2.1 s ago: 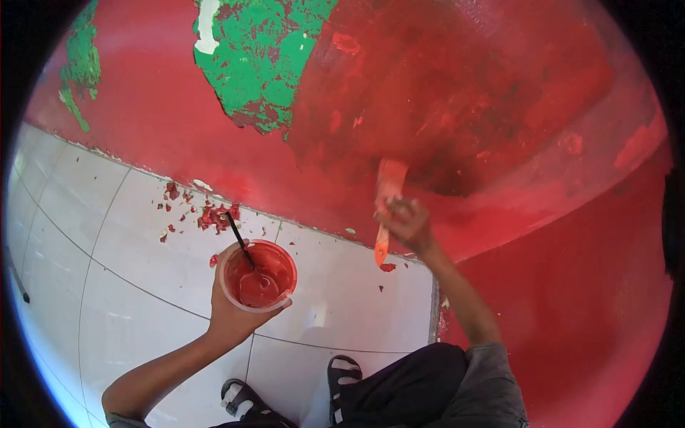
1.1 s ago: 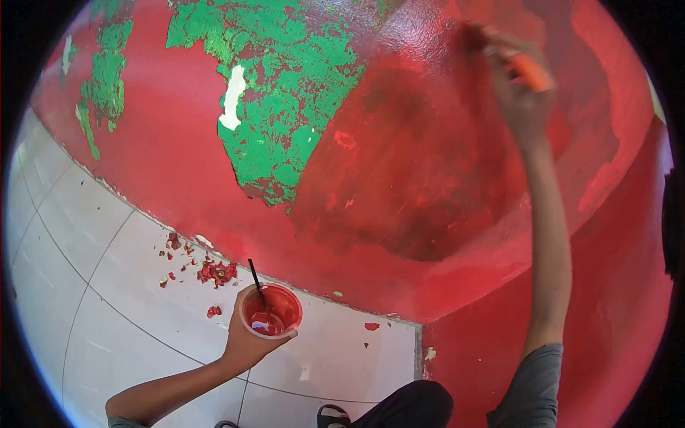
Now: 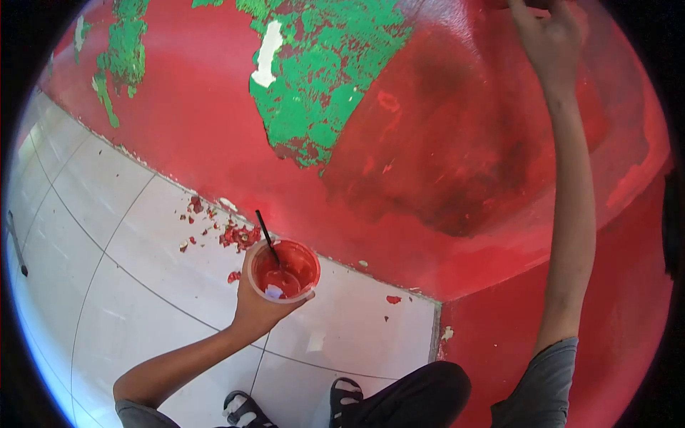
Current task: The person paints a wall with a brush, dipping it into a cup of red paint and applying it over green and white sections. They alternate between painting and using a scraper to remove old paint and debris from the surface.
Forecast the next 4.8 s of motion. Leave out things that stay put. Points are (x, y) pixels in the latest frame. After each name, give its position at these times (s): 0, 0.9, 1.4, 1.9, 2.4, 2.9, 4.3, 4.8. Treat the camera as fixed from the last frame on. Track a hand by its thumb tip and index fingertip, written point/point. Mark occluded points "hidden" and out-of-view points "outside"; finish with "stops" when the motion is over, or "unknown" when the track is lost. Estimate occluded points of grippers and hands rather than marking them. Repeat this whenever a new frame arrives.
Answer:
plastic cup of red paint with black stirrer: (285, 272) (244, 295) (275, 291) (292, 286) (272, 279) (287, 281) (229, 187) (252, 202)
paintbrush with orange handle: (532, 4) (302, 287) (341, 256) (384, 241) (363, 241) (352, 230) (347, 102) (345, 165)
left hand: (311, 297)/(270, 242) (270, 313)/(229, 265) (300, 304)/(262, 257) (315, 303)/(286, 255) (292, 294)/(257, 251) (313, 302)/(277, 254) (254, 213)/(224, 161) (260, 231)/(260, 179)
right hand: outside (310, 290)/(304, 287) (351, 264)/(350, 259) (383, 242)/(386, 241) (360, 243)/(361, 236) (347, 237)/(344, 230) (345, 116)/(355, 88) (340, 172)/(357, 156)

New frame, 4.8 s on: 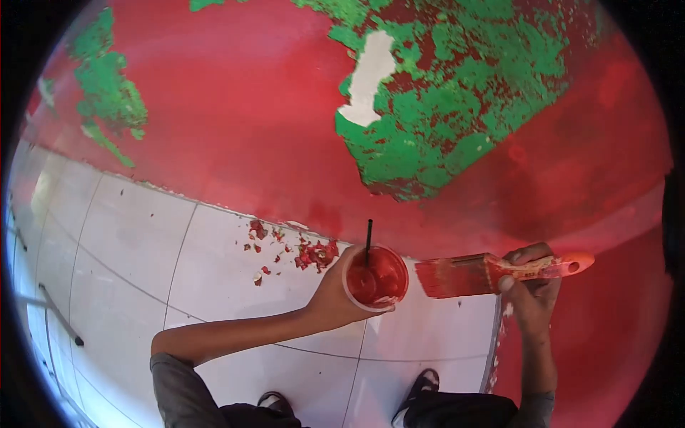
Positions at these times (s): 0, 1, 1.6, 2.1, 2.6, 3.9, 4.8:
plastic cup of red paint with black stirrer: (375, 278) (314, 296) (252, 291) (368, 338) (358, 371) (344, 342) (308, 322)
paintbrush with orange handle: (501, 272) (437, 347) (461, 293) (572, 349) outside (438, 333) (532, 392)
left hand: (392, 311)/(375, 248) (336, 329)/(315, 266) (306, 336)/(245, 236) (410, 372)/(369, 292) (390, 397)/(355, 335) (383, 366)/(344, 307) (348, 353)/(291, 287)
right hand: (498, 282)/(512, 261) (422, 352)/(427, 337) (447, 295)/(453, 282) (576, 361)/(590, 331) outside (426, 344)/(450, 309) (517, 415)/(591, 386)

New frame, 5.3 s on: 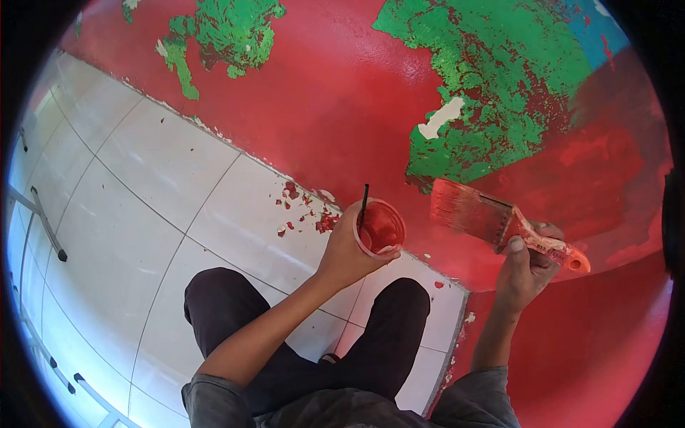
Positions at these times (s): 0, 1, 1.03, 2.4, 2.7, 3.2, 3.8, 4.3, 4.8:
paintbrush with orange handle: (510, 226) (506, 222) (507, 222) (499, 240) (473, 246) (485, 248) (426, 240) (473, 228) (606, 183)
left hand: (397, 253)/(374, 202) (401, 250)/(377, 202) (401, 251)/(377, 202) (405, 257)/(379, 201) (409, 259)/(382, 201) (412, 256)/(390, 202) (413, 253)/(394, 205) (396, 259)/(380, 212) (388, 264)/(372, 210)
right hand: (514, 238)/(537, 223) (510, 235)/(532, 221) (509, 234)/(532, 221) (491, 257)/(515, 249) (469, 256)/(493, 250) (481, 260)/(505, 256) (445, 243)/(438, 242) (482, 236)/(478, 233) (602, 173)/(608, 162)

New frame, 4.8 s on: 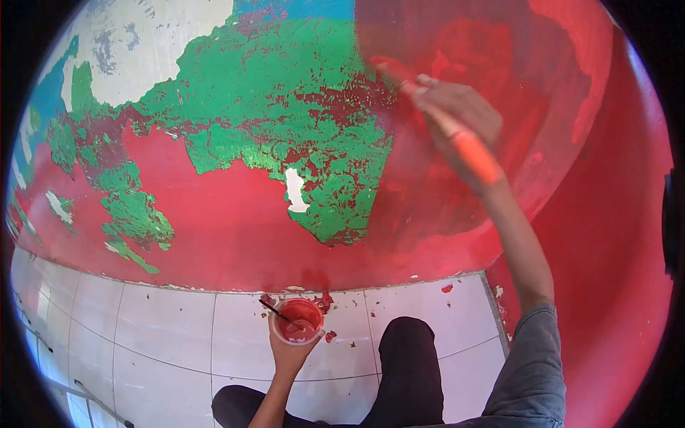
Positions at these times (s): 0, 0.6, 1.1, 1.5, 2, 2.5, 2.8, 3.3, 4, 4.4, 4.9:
paintbrush with orange handle: (439, 116) (437, 3) (399, 41) (376, 223) (403, 133) (463, 34) (391, 234) (419, 117) (396, 228) (405, 125) (384, 217)
right hand: (425, 112)/(417, 95) (418, 14)/outside (389, 52)/(380, 45) (382, 204)/(363, 200) (405, 122)/(387, 110) (451, 29)/(442, 15) (393, 242)/(380, 233) (421, 113)/(405, 99) (404, 237)/(386, 230) (405, 123)/(390, 103) (380, 216)/(367, 208)

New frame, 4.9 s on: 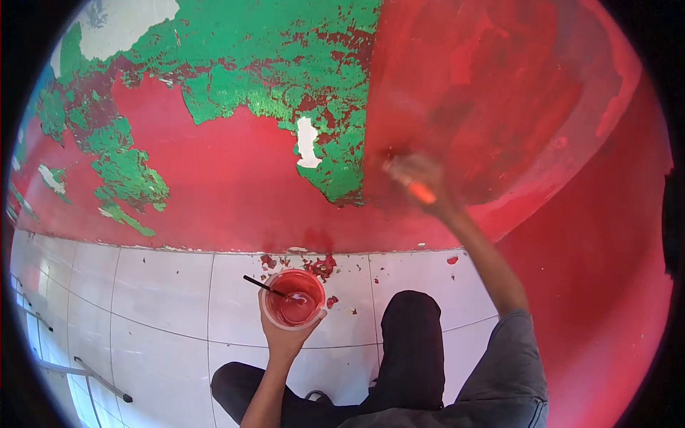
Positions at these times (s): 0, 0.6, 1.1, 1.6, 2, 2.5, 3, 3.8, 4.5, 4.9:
plastic cup of red paint with black stirrer: (294, 299) (304, 302) (315, 308) (314, 307) (316, 311) (316, 311) (309, 303) (303, 300) stops
paintbrush with orange handle: (407, 180) (396, 197) (384, 212) (381, 226) (372, 250) (385, 213) (473, 55) outside hidden (448, 51)
left hand: (326, 313)/(279, 274) (338, 319)/(288, 276) (350, 328)/(299, 282) (349, 327)/(296, 280) (349, 329)/(297, 285) (349, 330)/(298, 286) (342, 320)/(294, 278) (334, 320)/(292, 278) (332, 312)/(289, 275) (333, 313)/(290, 277)
right hand: (401, 178)/(389, 168) (387, 198)/(378, 185) (379, 209)/(369, 199) (382, 227)/(371, 219) (372, 250)/(363, 241) (386, 220)/(375, 211) (447, 58)/(439, 39) outside unknown

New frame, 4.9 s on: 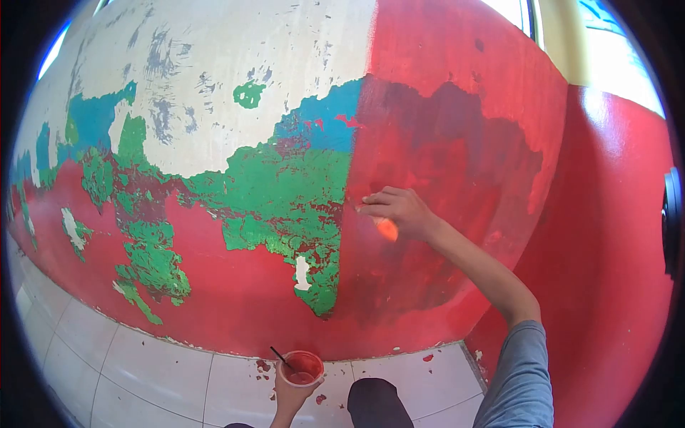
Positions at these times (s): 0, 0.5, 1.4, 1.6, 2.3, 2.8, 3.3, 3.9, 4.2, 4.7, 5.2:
plastic cup of red paint with black stirrer: (302, 369) (302, 369) (298, 368) (302, 366) (304, 371) (302, 373) (299, 370) (298, 366) (299, 362) (289, 358) (274, 369)
paintbrush with orange handle: (377, 219) (394, 214) (366, 340) (360, 342) (341, 342) (306, 366) (308, 346) (325, 351) (323, 351) (363, 247) (326, 330)
left hand: (323, 380)/(292, 356) (324, 379)/(293, 356) (317, 379)/(288, 354) (321, 376)/(295, 353) (324, 377)/(296, 354) (321, 381)/(296, 357) (319, 378)/(292, 354) (319, 370)/(294, 352) (318, 369)/(293, 348) (309, 365)/(280, 345) (297, 375)/(264, 354)
right hand: (377, 206)/(364, 203) (394, 204)/(381, 198) (364, 341)/(363, 341) (363, 342)/(361, 343) (336, 349)/(337, 336) (308, 374)/(305, 371) (304, 359)/(300, 354) (332, 342)/(331, 343) (332, 348)/(331, 349) (364, 247)/(366, 241) (327, 329)/(316, 326)

